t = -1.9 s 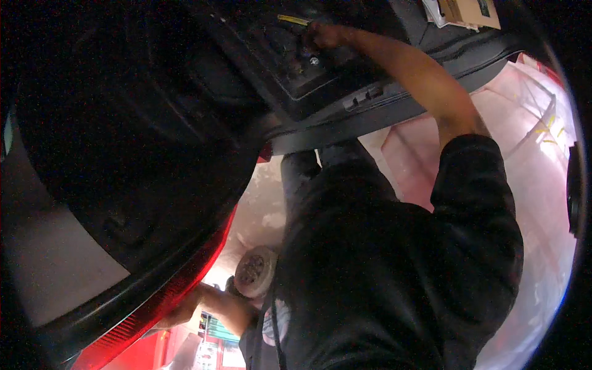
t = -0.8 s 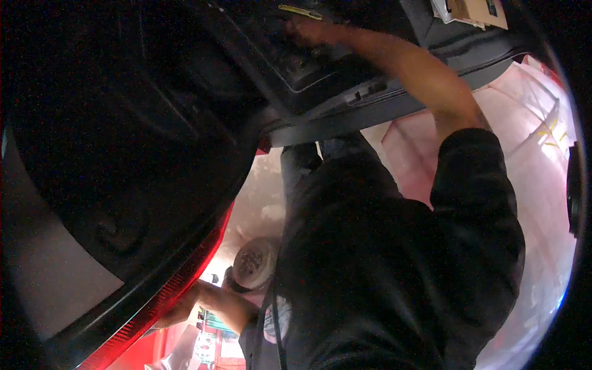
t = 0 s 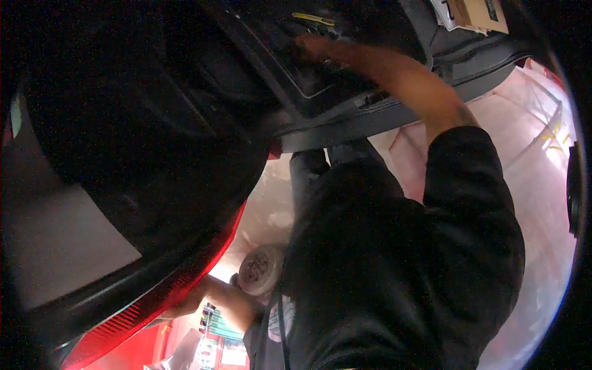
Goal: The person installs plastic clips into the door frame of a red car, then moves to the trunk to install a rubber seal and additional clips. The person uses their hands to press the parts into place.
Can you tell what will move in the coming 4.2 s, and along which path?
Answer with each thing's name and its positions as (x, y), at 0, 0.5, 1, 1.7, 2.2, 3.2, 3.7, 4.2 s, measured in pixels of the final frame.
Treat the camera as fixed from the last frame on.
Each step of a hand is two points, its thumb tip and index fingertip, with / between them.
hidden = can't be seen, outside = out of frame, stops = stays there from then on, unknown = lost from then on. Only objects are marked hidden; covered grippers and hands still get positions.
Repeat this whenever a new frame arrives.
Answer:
black plastic clip with metal insert: hidden hidden (296, 138) (364, 122) (331, 186) (158, 219) (101, 165) (50, 123)
dark plastic clip: hidden hidden hidden (316, 128) (289, 190) hidden hidden hidden
left hand: (168, 280)/(139, 318) (226, 286)/(172, 302) (282, 122)/(300, 108) (300, 121)/(317, 106) (306, 189)/(311, 177) (155, 225)/(156, 220) (100, 171)/(103, 166) (52, 125)/(53, 121)
right hand: (299, 55)/(297, 53) (310, 96)/(312, 86) (302, 141)/(303, 129) (372, 123)/(356, 101) (335, 193)/(328, 175) (163, 221)/(161, 216) (101, 166)/(105, 161) (49, 126)/(47, 124)

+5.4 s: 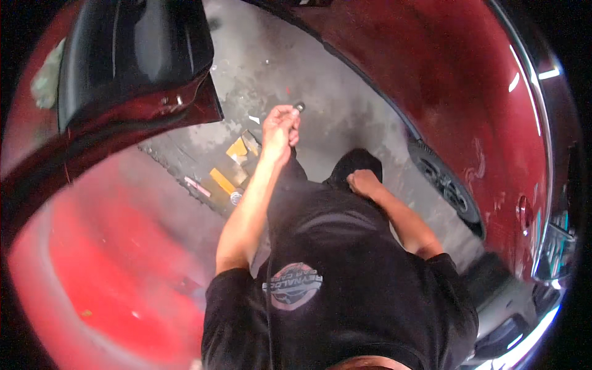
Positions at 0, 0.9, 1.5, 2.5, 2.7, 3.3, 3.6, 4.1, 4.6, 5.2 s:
black plastic clip with metal insert: (299, 107) (307, 39) (314, 35) (315, 30) stops
left hand: (296, 111)/(292, 110) (304, 39)/(304, 39) (311, 30)/(311, 31) stops
right hand: (351, 185)/(355, 182) (309, 43)/(310, 40) (315, 38)/(315, 38) (316, 33)/(316, 32) stops

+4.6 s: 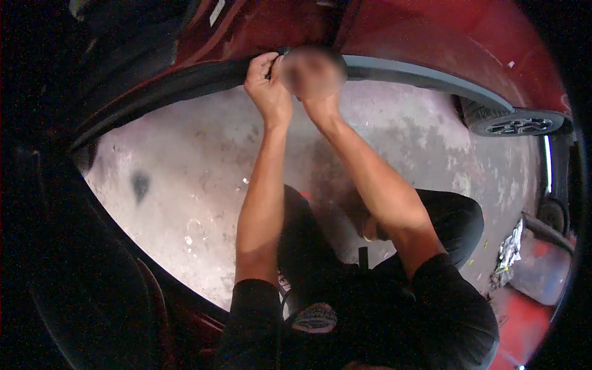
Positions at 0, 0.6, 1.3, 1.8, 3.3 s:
black plastic clip with metal insert: (284, 51) (282, 54) (302, 76) (352, 147) (372, 95)
left hand: (283, 57)/(278, 55) (281, 59)/(273, 56) (289, 66)/(288, 66) (282, 51)/(288, 55) (371, 109)/(376, 86)
right hand: (298, 58)/(293, 62) (293, 57)/(291, 60) (307, 83)/(310, 80) (362, 147)/(347, 138) (391, 108)/(385, 103)

